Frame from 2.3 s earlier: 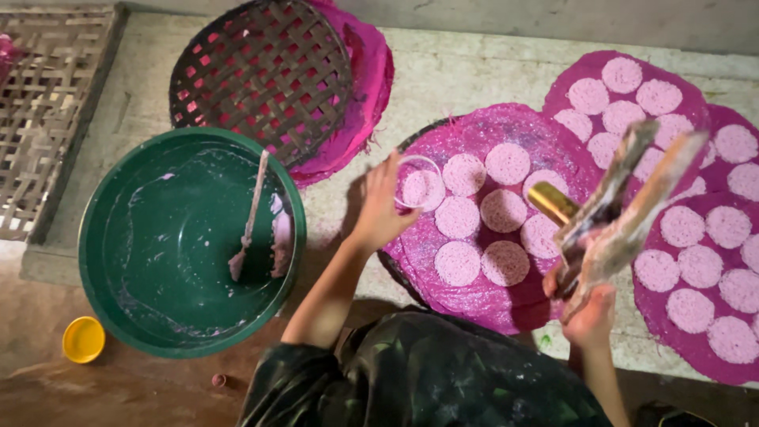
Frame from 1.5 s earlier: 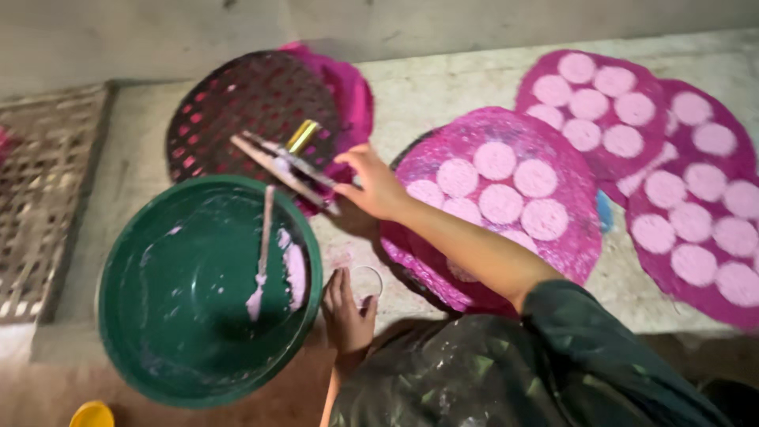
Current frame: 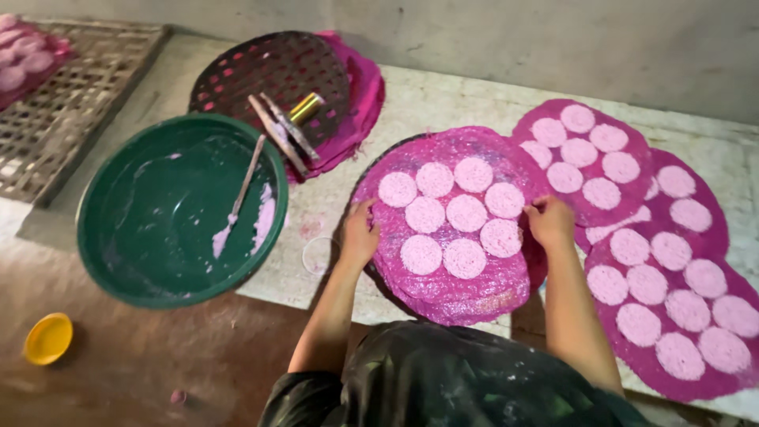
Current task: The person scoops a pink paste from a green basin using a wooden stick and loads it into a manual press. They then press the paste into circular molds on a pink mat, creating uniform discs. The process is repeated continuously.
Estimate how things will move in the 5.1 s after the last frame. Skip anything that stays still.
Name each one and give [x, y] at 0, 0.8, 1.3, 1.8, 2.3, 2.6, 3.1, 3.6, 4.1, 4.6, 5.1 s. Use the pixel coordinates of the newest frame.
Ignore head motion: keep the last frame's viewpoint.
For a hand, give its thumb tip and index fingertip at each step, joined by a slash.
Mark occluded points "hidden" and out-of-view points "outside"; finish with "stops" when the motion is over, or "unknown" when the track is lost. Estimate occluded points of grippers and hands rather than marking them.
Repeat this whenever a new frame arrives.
wooden hand press with brass cylinder: [286, 129] [286, 129] [286, 129] [286, 129] [286, 129] [286, 129] [321, 130] [429, 112] [471, 226] [457, 221] [458, 208]
white plastic ring mold: [320, 255] [320, 255] [320, 255] [320, 255] [320, 255] [320, 255] [348, 256] [419, 227] [422, 212] [427, 190] [427, 190]
pink mat with paste discs: [453, 221] [449, 219] [570, 242] [745, 200] [693, 205] stops
left hand: [377, 224]/[375, 200] [387, 220]/[391, 188] [548, 202]/[566, 166] [698, 174]/[699, 146] [477, 263]/[466, 245] [390, 260]/[379, 242] [327, 249]/[318, 248] [397, 216]/[392, 210] [414, 131]/[423, 138] [392, 146]/[398, 159] [397, 137]/[402, 151]
right hand: [525, 205]/[534, 202] [526, 198]/[527, 196] [716, 226]/[714, 221] outside [683, 264]/[680, 251] [531, 230]/[524, 218] [317, 145]/[322, 123] [430, 126]/[419, 119] [497, 214]/[484, 244] [467, 197]/[481, 233] [467, 189]/[478, 207]

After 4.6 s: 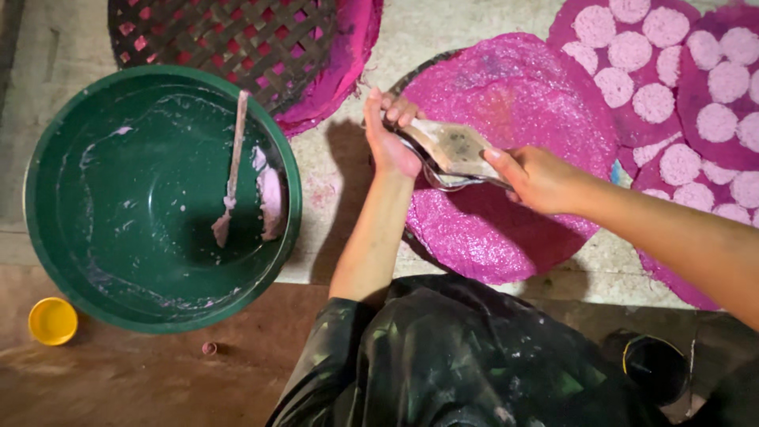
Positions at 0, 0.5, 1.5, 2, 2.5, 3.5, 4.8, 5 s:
wooden hand press with brass cylinder: [453, 152] [452, 135] [436, 284] [387, 318] [294, 221] [158, 233] [155, 219] [162, 216]
wooden scooping stick: [234, 166] [234, 166] [234, 166] [234, 166] [234, 166] [203, 206] [180, 209] [178, 198]
left hand: [372, 92]/[384, 110] [376, 78]/[386, 98] [419, 349]/[455, 307] [327, 350]/[339, 322] [224, 324]/[249, 296] [31, 364]/[50, 330] [64, 311]/outside [78, 308]/outside
right hand: [489, 153]/[506, 190] [489, 142]/[499, 158] [525, 349]/[501, 238] [475, 396]/[478, 338] [206, 188]/[165, 193] [171, 266]/[154, 251] [126, 280]/[83, 258] [130, 279]/[85, 256]

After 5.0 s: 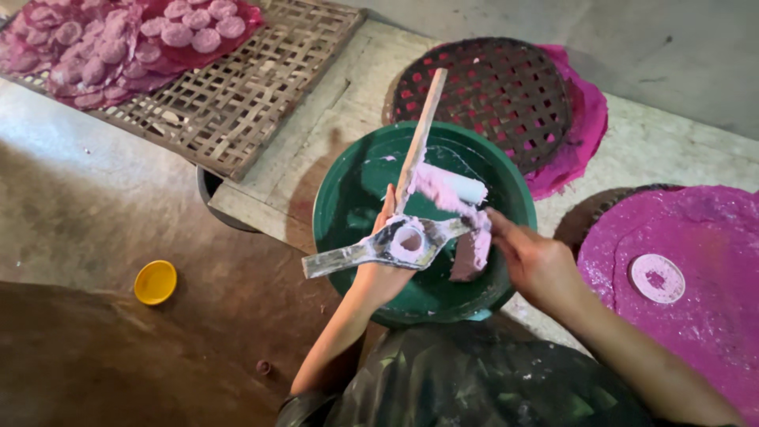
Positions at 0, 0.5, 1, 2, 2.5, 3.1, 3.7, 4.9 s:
wooden hand press with brass cylinder: [410, 218] [414, 224] [411, 211] [378, 161] [346, 177] [342, 183] [353, 187] [427, 235]
wooden scooping stick: [465, 209] [485, 208] [491, 234] [436, 206] [524, 215] [524, 256] [528, 241] [545, 209]
left hand: [431, 251]/[383, 188] [431, 258]/[388, 188] [421, 235]/[405, 191] [386, 189]/[378, 162] [368, 180]/[325, 143] [364, 197]/[330, 171] [372, 207]/[340, 176] [432, 258]/[429, 215]
right hand: [496, 246]/[488, 215] [506, 241]/[499, 208] [521, 255]/[501, 228] [457, 235]/[444, 210] [537, 222]/[519, 205] [511, 264]/[514, 263] [521, 251]/[525, 252] [510, 230]/[510, 226]

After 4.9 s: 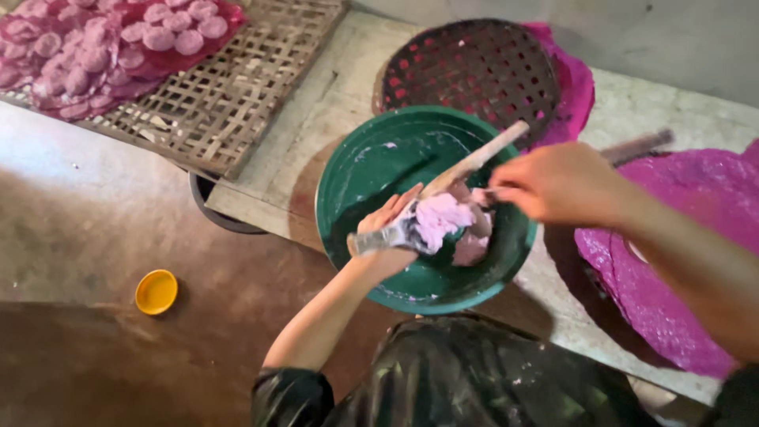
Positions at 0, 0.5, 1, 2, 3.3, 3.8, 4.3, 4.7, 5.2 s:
wooden hand press with brass cylinder: [421, 211] [404, 193] [396, 189] [413, 185] [358, 152] [351, 152] [363, 162] [381, 158] [349, 169]
wooden scooping stick: [540, 178] [557, 199] [557, 203] [505, 197] [442, 210] [457, 201] [461, 141] [425, 164] [487, 145]
left hand: [428, 234]/[421, 190] [410, 210]/[405, 174] [387, 198]/[382, 163] [419, 215]/[415, 179] [376, 179]/[348, 133] [364, 189]/[350, 151] [361, 212]/[363, 176] [401, 207]/[393, 170] [374, 198]/[354, 154]
right hand: [505, 199]/[504, 195] [528, 219]/[519, 213] [512, 222]/[507, 218] [437, 218]/[438, 209] [455, 224]/[439, 201] [460, 216]/[452, 189] [478, 163]/[469, 137] [433, 186]/[433, 178] [504, 167]/[492, 154]

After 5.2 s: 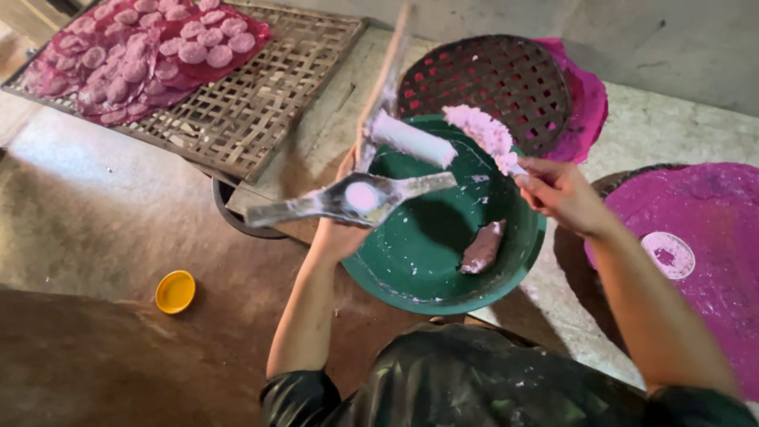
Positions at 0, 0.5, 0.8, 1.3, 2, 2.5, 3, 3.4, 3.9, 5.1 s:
wooden hand press with brass cylinder: [368, 178] [389, 183] [335, 166] [666, 283] outside outside [741, 202] [744, 203] outside outside
white plastic ring mold: [666, 255] [666, 255] [666, 255] [666, 255] [666, 255] [666, 255] [666, 255] [666, 255] [675, 248] [737, 179]
wooden scooping stick: [504, 157] [452, 183] [552, 232] [536, 221] stops
left hand: [391, 206]/[373, 164] [403, 207]/[364, 150] [360, 201]/[337, 164] [594, 322]/[610, 310] outside [756, 167]/outside [661, 128]/[688, 125] [679, 113]/[723, 109] [688, 261]/[712, 200] [690, 106]/[708, 103]
right hand: [522, 178]/[509, 165] [469, 204]/[464, 185] [530, 242]/[520, 234] outside/[749, 181] outside outside outside outside outside outside

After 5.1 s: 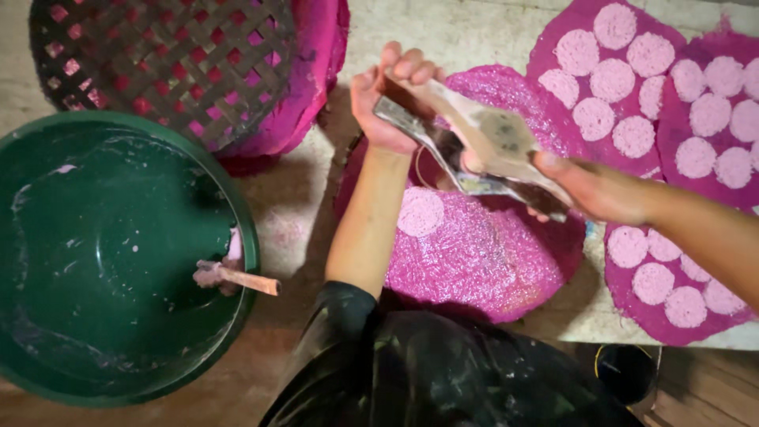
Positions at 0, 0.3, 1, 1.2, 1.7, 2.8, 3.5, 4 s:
wooden hand press with brass cylinder: [480, 145] [462, 141] [439, 142] [459, 138] [447, 127] [587, 179] [495, 134] [485, 121]
white plastic ring mold: [440, 168] [440, 168] [440, 168] [440, 168] [440, 168] [499, 163] [485, 157] [485, 157]
left hand: [369, 71]/[387, 66] [355, 77]/[369, 76] [345, 66]/[357, 69] [363, 76]/[375, 76] [356, 45]/[386, 43] [525, 173]/[513, 96] [396, 56]/[421, 79] [389, 36]/[415, 62]
right hand: [542, 157]/[527, 200] [510, 153]/[520, 207] [487, 158]/[491, 198] [506, 148]/[513, 188] [494, 153]/[489, 170] [613, 233]/[566, 242] [542, 146]/[548, 186] [527, 142]/[529, 158]

